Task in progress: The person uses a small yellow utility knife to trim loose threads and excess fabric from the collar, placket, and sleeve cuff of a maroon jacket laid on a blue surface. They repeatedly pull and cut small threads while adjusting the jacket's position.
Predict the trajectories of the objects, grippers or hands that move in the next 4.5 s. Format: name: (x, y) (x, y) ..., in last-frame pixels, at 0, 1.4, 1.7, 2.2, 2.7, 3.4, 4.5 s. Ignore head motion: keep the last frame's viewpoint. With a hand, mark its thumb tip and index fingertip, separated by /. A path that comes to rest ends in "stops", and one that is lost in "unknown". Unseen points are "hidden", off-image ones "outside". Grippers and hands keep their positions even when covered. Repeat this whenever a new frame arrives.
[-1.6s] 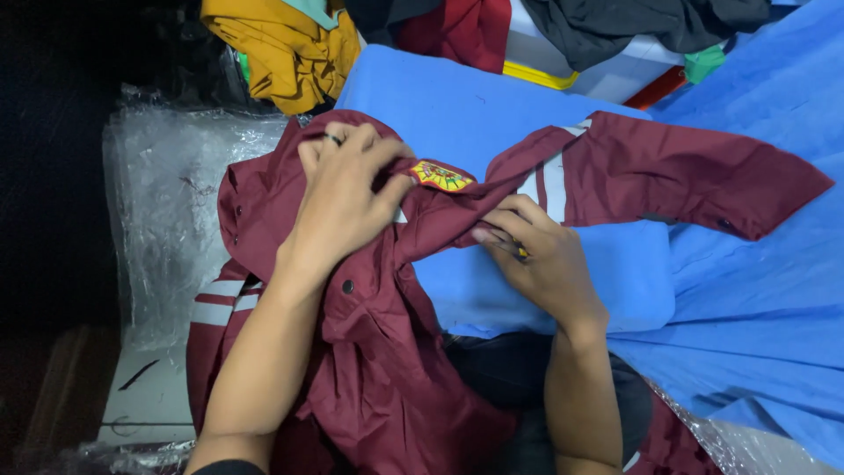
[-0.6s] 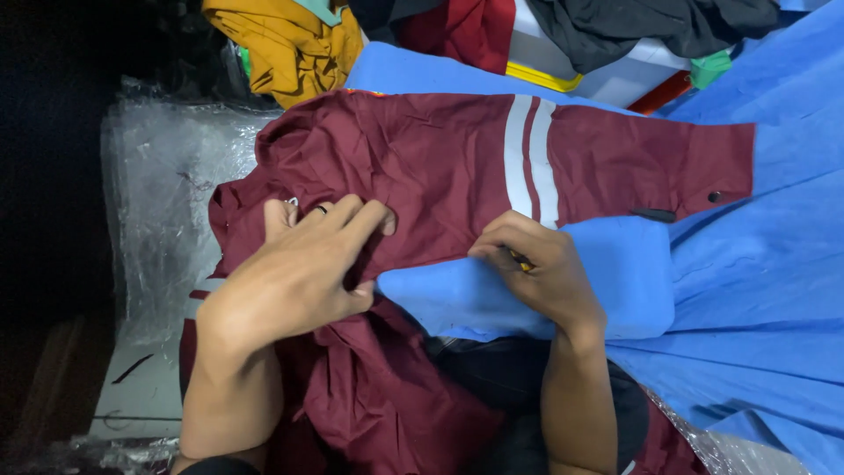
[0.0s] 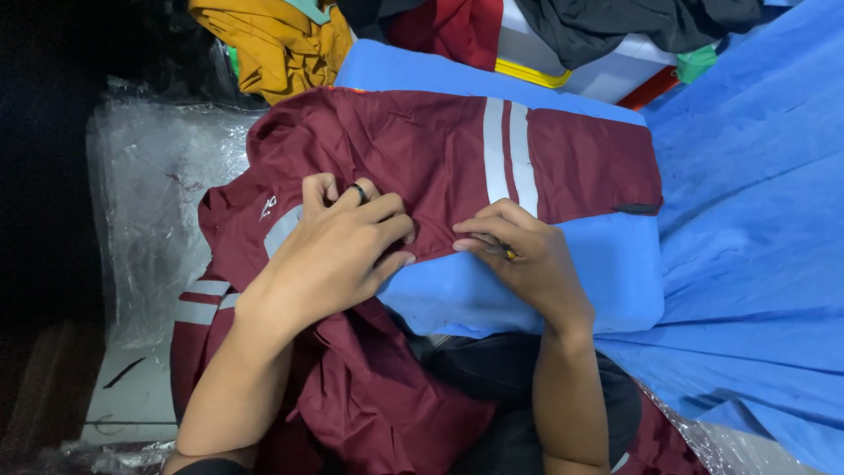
maroon jacket with grey stripes: (350, 244) (294, 239) stops
yellow thread snips: (505, 251) (519, 256) (514, 245) (475, 240) (636, 221) (638, 225) (522, 252)
left hand: (412, 253)/(399, 244) (424, 218)/(422, 232) (420, 236)/(424, 234) (427, 239)/(415, 245) (429, 238)/(424, 238) (447, 235)/(432, 228) (422, 239)/(433, 226)
right hand: (458, 247)/(456, 230) (483, 236)/(481, 226) (488, 229)/(482, 218) (463, 223)/(439, 196) (625, 207)/(615, 193) (650, 235)/(618, 182) (499, 236)/(495, 227)

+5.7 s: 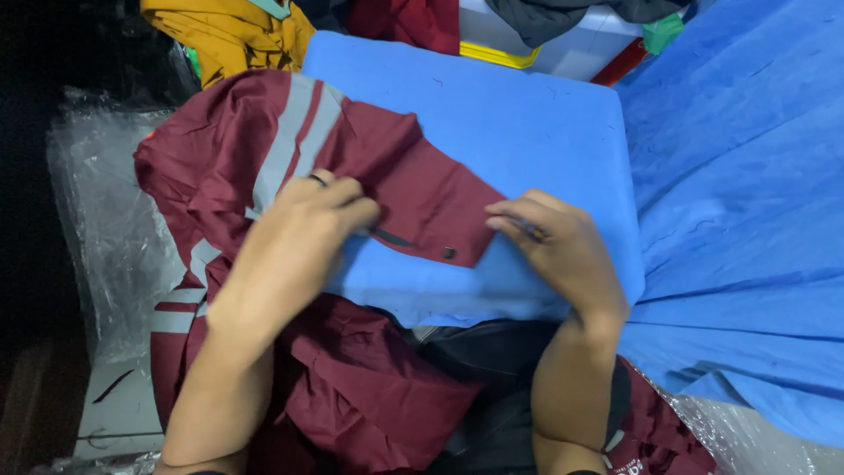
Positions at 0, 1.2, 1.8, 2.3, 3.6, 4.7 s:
left hand: (348, 235)/(371, 231) (424, 247)/(407, 242) (399, 197)/(385, 165) (412, 226)/(415, 224) (418, 254)/(426, 170) (421, 233)/(438, 181)
right hand: (491, 223)/(485, 215) (560, 186)/(561, 187) (495, 204)/(496, 205) (493, 216)/(499, 221) (426, 230)/(422, 201) (456, 235)/(457, 213)

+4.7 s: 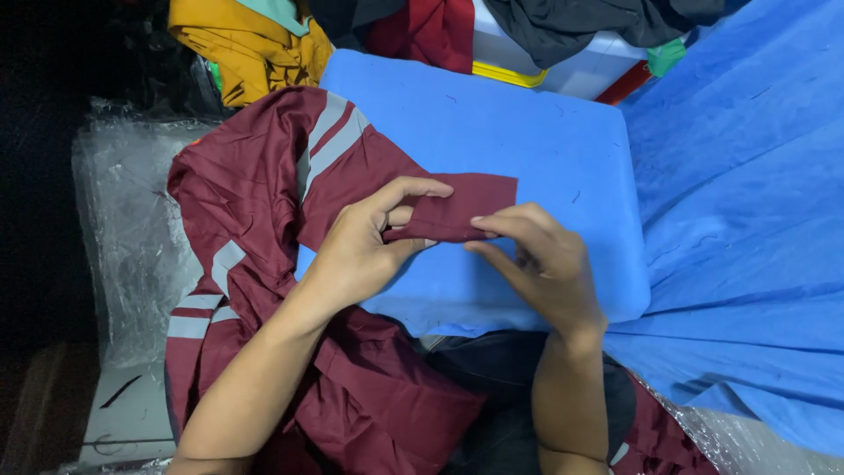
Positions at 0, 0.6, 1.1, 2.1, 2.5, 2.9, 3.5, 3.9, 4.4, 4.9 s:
yellow thread snips: hidden (513, 255) (516, 257) (517, 258) (529, 269) (523, 255) (515, 268) (510, 277) (510, 271) (534, 258)
left hand: (437, 241)/(454, 191) (448, 247)/(453, 191) (449, 237)/(457, 227) (445, 235)/(449, 233) (448, 243)/(447, 243) (453, 264)/(452, 272) (449, 291)/(442, 253) (449, 294)/(444, 255) (461, 258)/(456, 264) (439, 247)/(444, 261)
right hand: (469, 243)/(471, 222) (475, 223)/(473, 221) (484, 227)/(477, 227) (477, 235)/(475, 226) (510, 278)/(494, 231) (524, 274)/(505, 231) (476, 292)/(489, 264) (475, 279)/(474, 273) (483, 278)/(484, 268) (514, 269)/(504, 246)

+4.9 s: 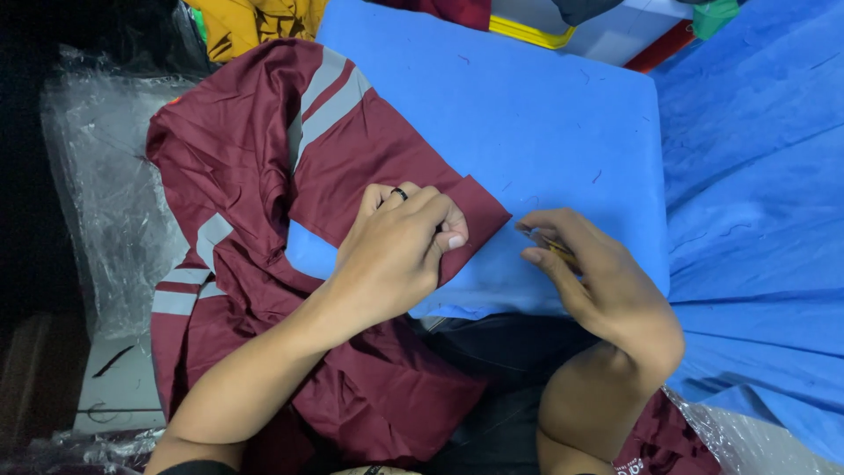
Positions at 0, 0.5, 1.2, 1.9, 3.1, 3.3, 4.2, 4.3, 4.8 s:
yellow thread snips: (551, 244) (523, 247) (508, 234) (505, 235) (512, 252) (533, 245) (540, 226) (575, 219) (558, 255)
left hand: (446, 228)/(451, 244) (443, 228)/(450, 246) (453, 228)/(457, 238) (451, 228)/(456, 240) (458, 217)/(457, 222) (451, 199)/(456, 207) (453, 214)/(455, 206) (451, 215)/(454, 205) (435, 200)/(445, 177)
right hand: (528, 255)/(518, 228) (524, 268)/(505, 212) (500, 245)/(478, 228) (497, 242)/(472, 230) (470, 224)/(460, 220) (491, 215)/(484, 208) (493, 185)/(490, 187) (541, 168)/(535, 172) (489, 222)/(488, 212)

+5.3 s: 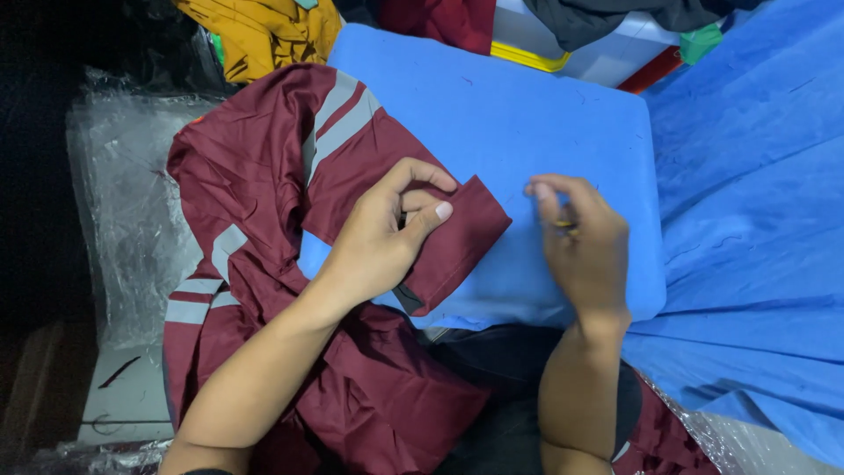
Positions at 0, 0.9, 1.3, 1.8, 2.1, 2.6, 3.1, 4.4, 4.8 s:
yellow thread snips: (564, 224) (547, 240) (504, 271) (536, 241) (531, 235) (539, 228) (532, 235) (542, 238) (555, 234)
left hand: (438, 211)/(449, 188) (421, 185)/(429, 168) (421, 214)/(453, 166) (438, 213)/(454, 196) (462, 258)/(466, 177) (465, 272)/(448, 161) (445, 207)/(440, 192) (398, 190)/(396, 223) (440, 236)/(419, 191)
right hand: (540, 187)/(532, 186) (498, 203)/(504, 197) (449, 279)/(459, 256) (496, 223)/(486, 181) (482, 214)/(471, 198) (502, 219)/(495, 197) (477, 232)/(514, 145) (474, 241)/(490, 201) (484, 222)/(497, 209)

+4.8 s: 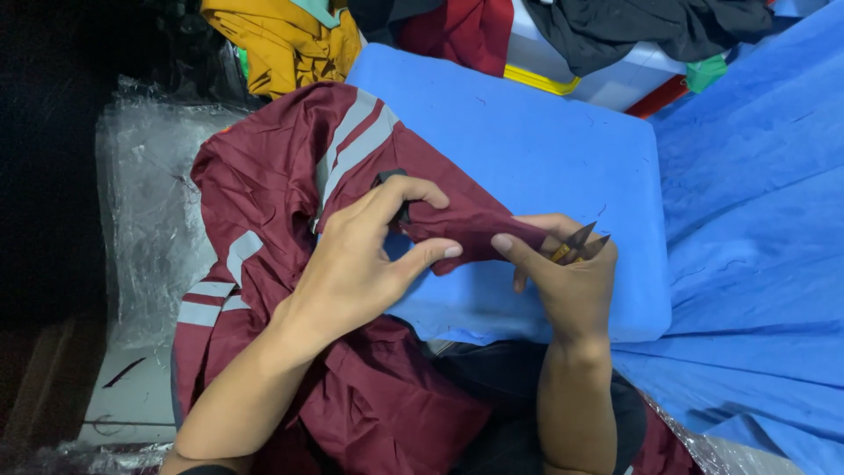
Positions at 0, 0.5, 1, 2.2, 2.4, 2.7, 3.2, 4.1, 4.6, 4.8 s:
yellow thread snips: (566, 251) (533, 284) (524, 273) (520, 276) (521, 276) (515, 275) (530, 260) (510, 223) (502, 225) (500, 226)
left hand: (456, 247)/(438, 203) (447, 243)/(461, 196) (453, 245)/(441, 233) (460, 250)/(441, 248) (455, 250)/(443, 247) (450, 253)/(445, 246) (456, 241)/(448, 230) stops
right hand: (496, 236)/(510, 224) (477, 236)/(496, 210) (473, 238)/(469, 230) (470, 245)/(470, 236) (468, 245)/(471, 238) (476, 240)/(475, 244) (489, 232)/(503, 220) (494, 228)/(479, 201) (491, 225)/(470, 213) (494, 223)/(469, 216)

